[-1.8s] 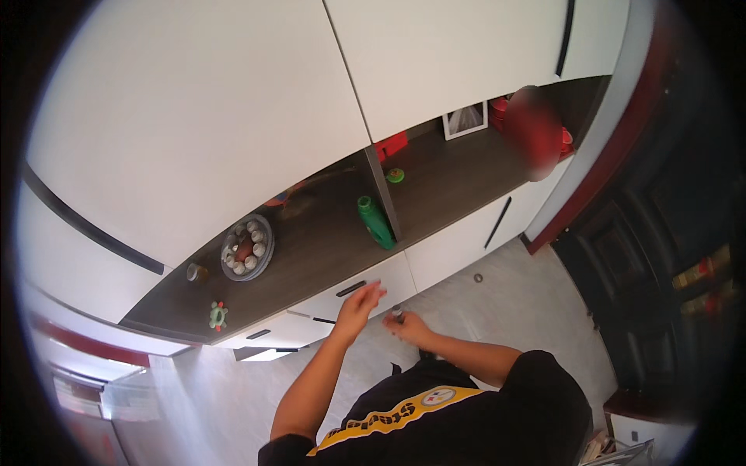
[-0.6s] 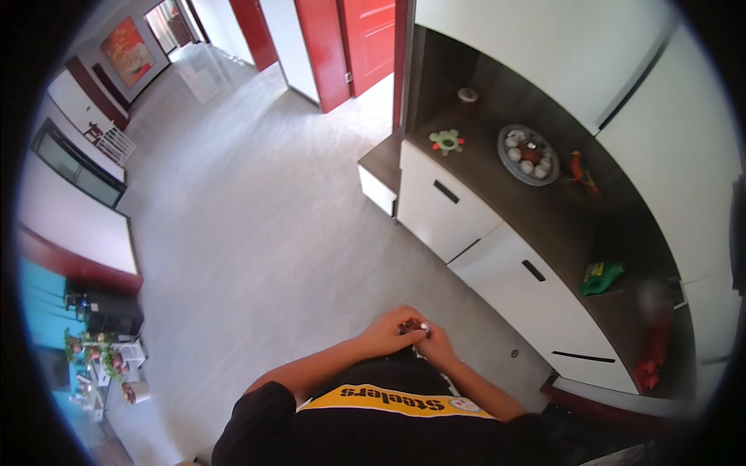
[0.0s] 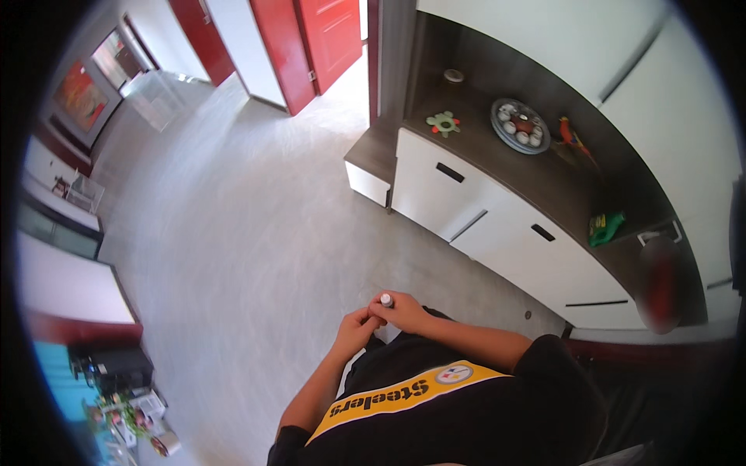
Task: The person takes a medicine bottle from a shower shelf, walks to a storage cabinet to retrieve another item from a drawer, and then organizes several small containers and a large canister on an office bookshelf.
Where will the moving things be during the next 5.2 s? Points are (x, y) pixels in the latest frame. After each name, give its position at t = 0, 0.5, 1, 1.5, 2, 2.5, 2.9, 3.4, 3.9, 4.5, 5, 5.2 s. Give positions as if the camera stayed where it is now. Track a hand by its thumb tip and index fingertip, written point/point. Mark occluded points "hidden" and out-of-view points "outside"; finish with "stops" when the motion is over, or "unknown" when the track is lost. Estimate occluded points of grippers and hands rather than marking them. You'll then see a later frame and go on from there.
clear tube bottle of blue liquid with silver cap: (385, 304) (493, 284) (452, 287) (421, 288) (425, 264) (421, 265) (418, 265) (415, 264) (416, 264) (414, 266) (437, 279) (442, 285)
white-front drawer with black handle: (450, 172) (450, 172) (449, 178) (446, 183) (414, 233) (413, 234) (420, 224) stops
black charger block: hidden hidden hidden hidden (399, 198) (399, 198) (399, 198) (405, 203) (419, 183) (412, 172) (394, 142) (394, 170)
left hand: (382, 317)/(386, 315) (428, 181)/(428, 185) (434, 173)/(433, 177) (434, 188)/(436, 192) (398, 243)/(401, 250) (395, 243)/(396, 249) (391, 218)/(387, 224) (406, 207)/(407, 187) (411, 195)/(428, 175) (405, 161)/(424, 171) (387, 139)/(397, 135) (397, 173)/(397, 163)
right hand: (376, 303)/(375, 302) (479, 275)/(474, 273) (443, 275)/(440, 274) (409, 277)/(407, 277) (418, 259)/(429, 245) (415, 263)/(427, 250) (414, 265)/(424, 255) (412, 264)/(421, 255) (411, 264)/(419, 256) (411, 268)/(417, 256) (429, 274)/(435, 266) (434, 283)/(437, 277)

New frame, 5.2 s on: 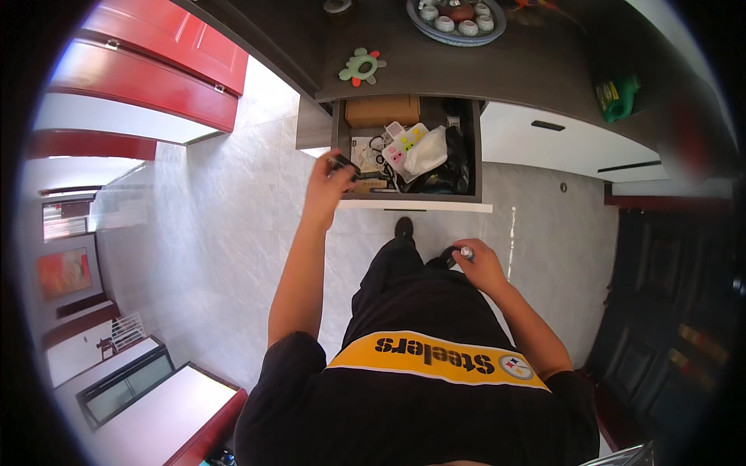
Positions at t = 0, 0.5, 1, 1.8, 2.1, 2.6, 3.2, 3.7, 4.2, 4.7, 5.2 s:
clear tube bottle of blue liquid with silver cap: (466, 253) (517, 191) (543, 159) (559, 155) (555, 165) (555, 188) (542, 261) (541, 275) (539, 268) stops
white-front drawer with black handle: (407, 206) (407, 206) (407, 206) (407, 209) (405, 210) (407, 211) (404, 174) (407, 153) (399, 136) stops
white-front drawer with black handle: (548, 125) (548, 125) (548, 125) (550, 135) (552, 144) (556, 160) (553, 241) (557, 255) (555, 247) stops
black charger block: (344, 167) (365, 146) (364, 146) (363, 148) (363, 148) (363, 148) hidden hidden hidden hidden hidden
yellow cloth bag with lettering: hidden hidden hidden hidden hidden hidden (543, 159) (543, 159) (543, 159) (543, 153) (566, 208)
left hand: (349, 169)/(344, 153) (374, 165)/(372, 151) (368, 154)/(365, 145) (404, 206)/(402, 225) (402, 207)/(395, 218) (400, 208)/(392, 220) (383, 169)/(379, 182) (384, 152)/(390, 152) (451, 166)/(453, 156) (505, 160)/(514, 148) (527, 226)/(538, 225)
right hand: (457, 255)/(458, 245) (503, 185)/(501, 184) (531, 152)/(529, 153) (570, 140)/(562, 140) (571, 149)/(560, 149) (567, 169)/(561, 175) (560, 242)/(552, 249) (558, 255)/(551, 259) (553, 250)/(546, 253) stops

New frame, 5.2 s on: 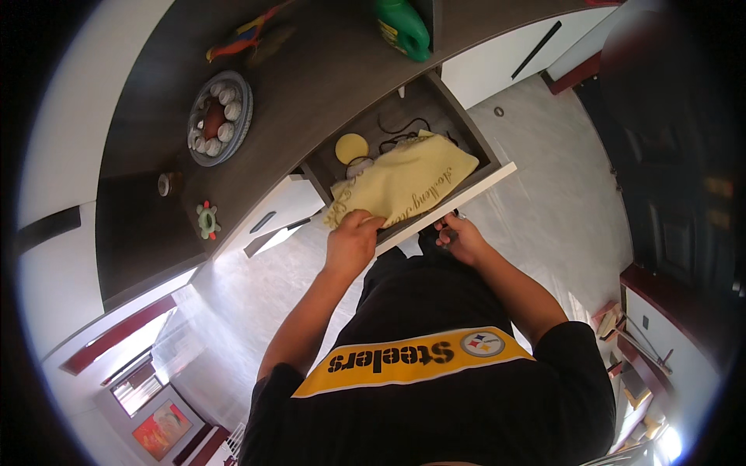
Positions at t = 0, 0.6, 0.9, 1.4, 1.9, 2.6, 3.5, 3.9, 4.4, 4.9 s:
clear tube bottle of blue liquid with silver cap: (450, 234) (436, 209) (406, 152) (351, 180) (238, 283) (187, 339) (182, 382) (168, 390) (155, 399) (145, 405)
white-front drawer with black handle: (441, 210) (420, 180) (378, 133) (375, 121) hidden hidden hidden hidden hidden hidden
yellow cloth bag with lettering: (402, 181) (381, 133) hidden hidden hidden hidden hidden hidden hidden hidden
left hand: (373, 229)/(383, 220) (345, 212)/(352, 193) (328, 279)/(331, 270) (299, 327)/(298, 317) (272, 347)/(272, 340) (274, 379)/(276, 379) (233, 387)/(234, 386) (212, 407)/(212, 405) (200, 402)/(201, 400) (189, 404)/(190, 403)
right hand: (446, 213)/(441, 220) (434, 179)/(430, 187) (405, 124)/(403, 133) (337, 157)/(338, 158) (323, 249)/(329, 245) (185, 342)/(189, 337) (180, 383)/(181, 380) (173, 359)/(173, 357) (165, 383)/(165, 382) (146, 404)/(145, 405)

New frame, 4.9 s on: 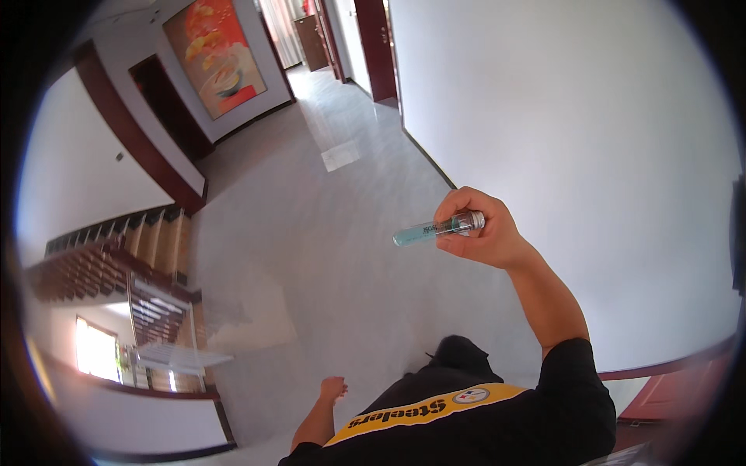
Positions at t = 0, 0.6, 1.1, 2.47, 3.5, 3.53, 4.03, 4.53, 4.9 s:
clear tube bottle of blue liquid with silver cap: (438, 228) (341, 62) (315, 45) hidden hidden hidden (319, 44) (300, 49) (287, 52)
left hand: (341, 377)/(345, 380) (312, 269)/(315, 273) (292, 177)/(295, 181) (300, 85)/(302, 86) (299, 64)/(300, 66) (298, 64)/(299, 66) (294, 62)/(295, 63) (289, 54)/(290, 56) (279, 62)/(279, 64)
right hand: (440, 244)/(441, 222) (341, 68)/(339, 60) (314, 49)/(314, 44) (365, 84)/(366, 87) (344, 62)/(345, 63) (343, 63)/(343, 64) (316, 44)/(317, 45) (317, 52)/(319, 53) (302, 54)/(304, 54)

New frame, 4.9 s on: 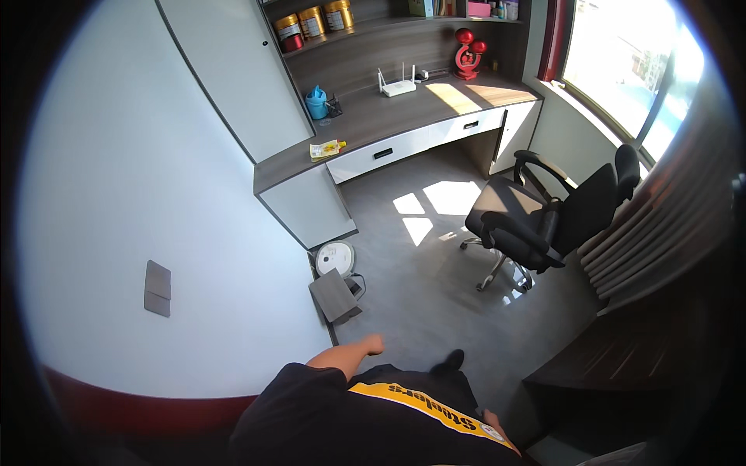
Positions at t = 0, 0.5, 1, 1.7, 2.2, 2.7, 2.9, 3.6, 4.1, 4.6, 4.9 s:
clear tube bottle of blue liquid with silver cap: (484, 355) (513, 254) (458, 197) (413, 143) (381, 110) (389, 112) (388, 111) (382, 115) (379, 115) (380, 113) (373, 110)
yellow spouted pouch: (326, 149) (326, 149) (326, 149) (357, 130) (364, 108) (372, 109) (371, 108) (367, 114) (364, 115) (364, 112) (357, 109)
left hand: (382, 349)/(386, 344) (364, 294)/(367, 297) (322, 174)/(319, 178) (347, 153)/(348, 156) (304, 97)/(299, 106) (294, 86)/(290, 97) (294, 86)/(290, 97) (281, 63)/(278, 72) stops
right hand: (483, 408)/(478, 416) (514, 250)/(515, 260) (458, 195)/(463, 201) (373, 124)/(377, 128) (375, 111)/(378, 112) (384, 114)/(387, 116) (382, 112)/(385, 115) (377, 117)/(379, 119) (374, 117)/(376, 119) (375, 115)/(377, 117) (368, 112)/(369, 113)

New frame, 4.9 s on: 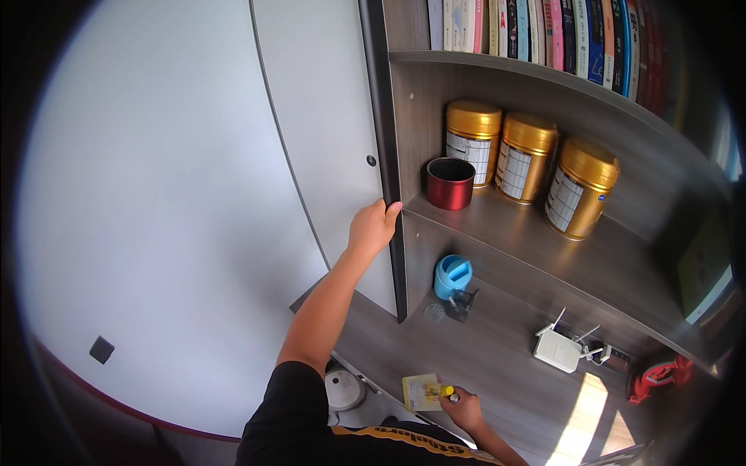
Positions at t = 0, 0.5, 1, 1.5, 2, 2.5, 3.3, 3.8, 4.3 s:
clear tube bottle of blue liquid with silver cap: (453, 397) (456, 407) (452, 398) (446, 403) (430, 407) (439, 402) (478, 388) (468, 397) (439, 395)
yellow spouted pouch: (423, 391) (427, 400) (421, 392) (419, 396) (411, 398) (423, 397) (456, 376) (442, 383) (421, 386)
left hand: (399, 204)/(385, 215) (399, 206)/(388, 217) (396, 207)/(386, 215) (391, 206)/(377, 219) (382, 187)/(366, 202) (387, 190)/(374, 194) (390, 190)/(376, 195) (402, 201)/(390, 212) (401, 325)/(403, 319)
right hand: (441, 397)/(448, 393) (443, 407)/(450, 402) (438, 398)/(446, 395) (433, 404)/(441, 400) (422, 409)/(427, 402) (432, 404)/(433, 398) (468, 385)/(473, 381) (454, 396)/(463, 393) (431, 394)/(438, 388)

